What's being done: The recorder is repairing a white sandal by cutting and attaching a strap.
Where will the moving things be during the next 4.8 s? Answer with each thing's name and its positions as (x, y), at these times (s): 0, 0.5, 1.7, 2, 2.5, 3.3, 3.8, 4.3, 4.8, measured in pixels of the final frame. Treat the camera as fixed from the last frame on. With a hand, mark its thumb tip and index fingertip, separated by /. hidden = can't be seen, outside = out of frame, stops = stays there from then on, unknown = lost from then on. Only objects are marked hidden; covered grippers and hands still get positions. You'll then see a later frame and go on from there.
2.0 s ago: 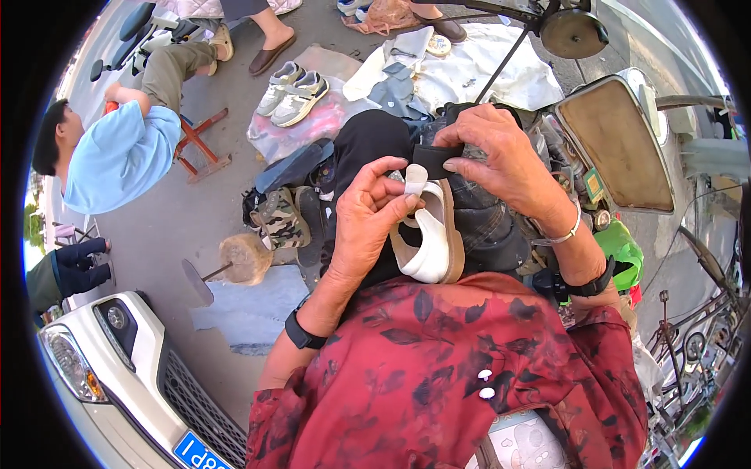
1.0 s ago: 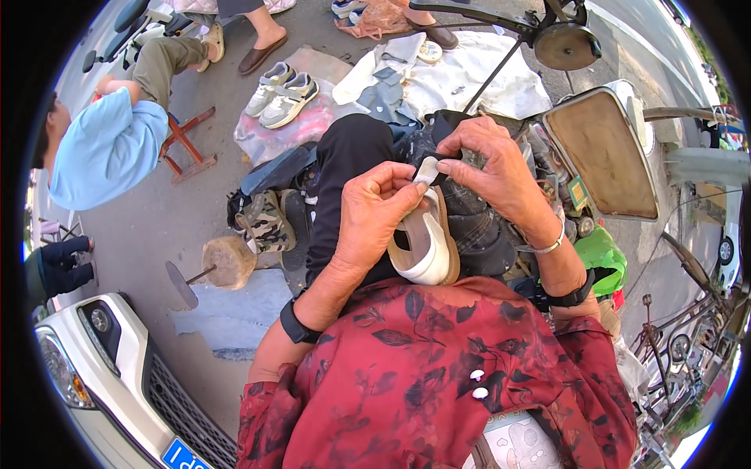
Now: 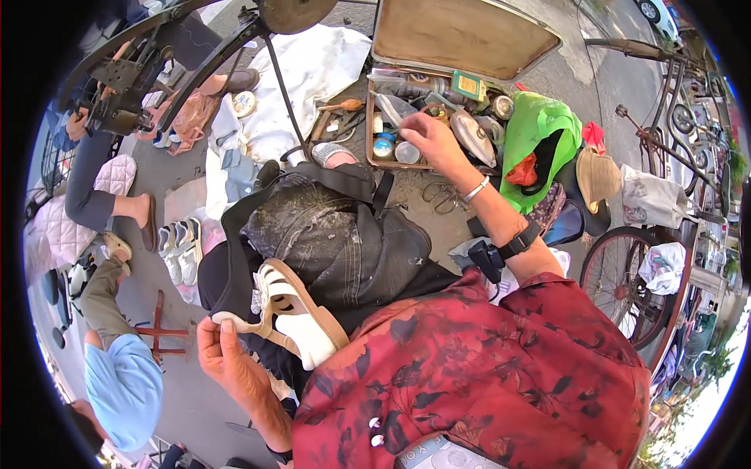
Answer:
white sandal: (296, 314) (291, 311) (285, 290) (278, 305) (278, 309) stops
long black strap: (334, 179) (298, 187) (244, 213) (223, 234) (225, 236) (227, 240) (225, 234) stops
scissors with reddish-brown handles: hidden (408, 132) (386, 221) (320, 309) (298, 302) (294, 298) (301, 284) stops
left hand: (228, 335)/(220, 326) (238, 335)/(228, 331) (238, 298)/(238, 292) (226, 287)/(225, 281) (234, 291)/(237, 282) (240, 291)/(244, 281) (242, 288)/(246, 279) stops
right hand: (397, 142)/(397, 137) (431, 139)/(426, 123) (401, 273)/(384, 243) (365, 351)/(349, 317) (327, 339)/(323, 312) (314, 340)/(312, 301) (323, 316)/(317, 298) stops

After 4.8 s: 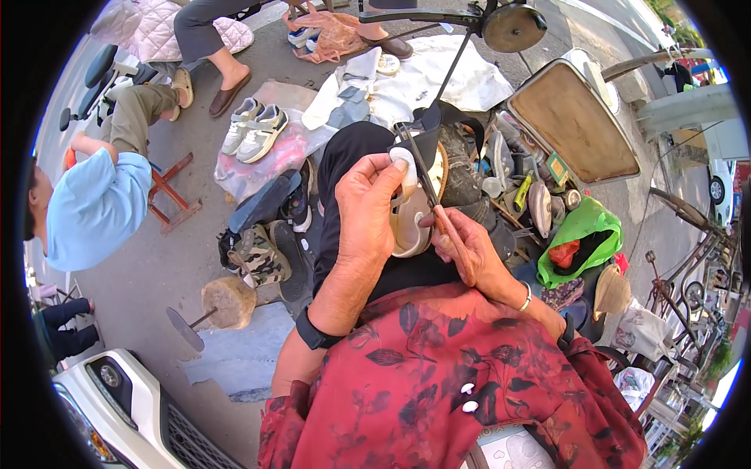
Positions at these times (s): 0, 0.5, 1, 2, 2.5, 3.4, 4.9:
long black strap: (435, 114) (433, 115) (436, 114) (444, 123) (450, 134) (557, 193) (548, 167)
scissors with reddish-brown handles: (435, 203) (436, 203) (437, 200) (426, 202) (426, 204) (613, 121) hidden
left hand: (405, 162)/(407, 160) (405, 162)/(408, 160) (411, 167)/(411, 164) (414, 174)/(413, 172) (410, 175)/(410, 173) (386, 176)/(386, 167) (434, 180)/(430, 159)
right hand: (441, 237)/(430, 224) (437, 237)/(429, 224) (440, 232)/(431, 219) (435, 230)/(429, 226) (435, 231)/(431, 230) (607, 133)/(618, 125) (465, 150)/(455, 146)

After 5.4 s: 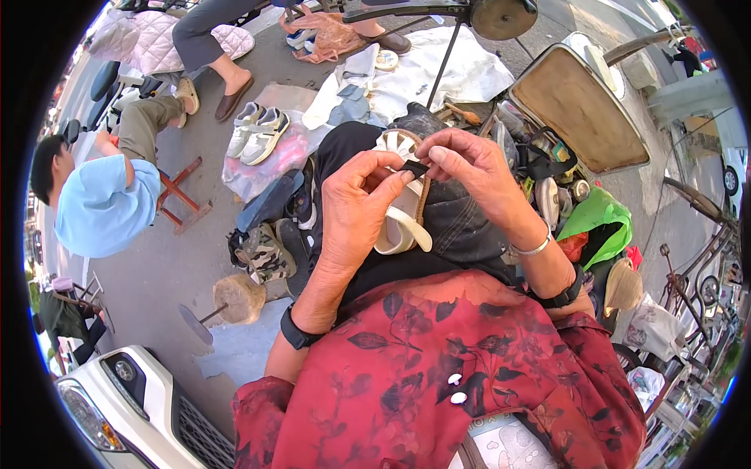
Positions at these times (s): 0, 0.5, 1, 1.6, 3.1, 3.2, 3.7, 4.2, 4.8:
small black strap piece: (414, 169) (414, 137) hidden hidden (472, 155) (468, 156) (469, 185) (457, 187) (420, 178)
left hand: (412, 175)/(408, 164) (406, 157)/(408, 156) (404, 147)/(406, 145) (407, 131)/(405, 136) outside (371, 457)/(302, 466) (401, 213)/(408, 201) (407, 200)/(410, 189) (406, 195)/(409, 178)
right hand: (440, 154)/(429, 152) (433, 162)/(442, 155) (420, 169)/(430, 155) (419, 155)/(430, 147) (497, 155)/(494, 152) (493, 157)/(490, 152) (492, 185)/(491, 177) (480, 185)/(478, 178) (441, 174)/(440, 162)

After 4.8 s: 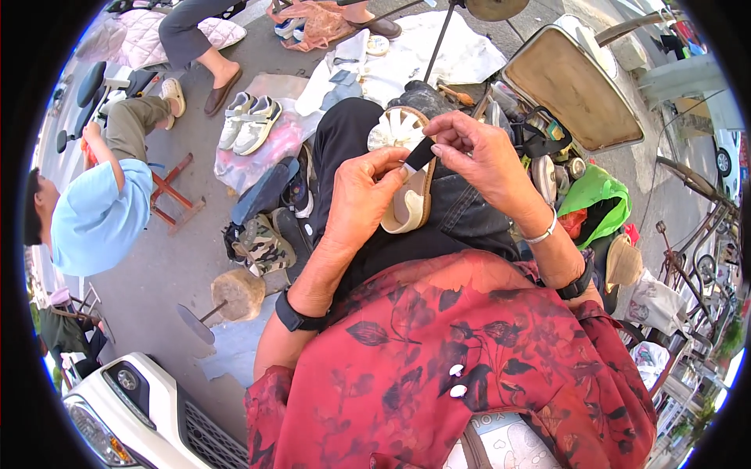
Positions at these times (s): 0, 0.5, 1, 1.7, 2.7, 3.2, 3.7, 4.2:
small black strap piece: (420, 154) (420, 157) (414, 155) (421, 189) hidden hidden hidden hidden
left hand: (406, 171)/(408, 154) (417, 177)/(410, 158) (412, 172)/(412, 158) (400, 183)/(416, 172) (404, 203)/(403, 201) stops
right hand: (442, 147)/(440, 135) (440, 152)/(436, 136) (440, 150)/(429, 136) (454, 159)/(445, 179) (428, 198)/(425, 206) (434, 204)/(428, 205) (422, 202)/(420, 200) (425, 202)/(421, 201)

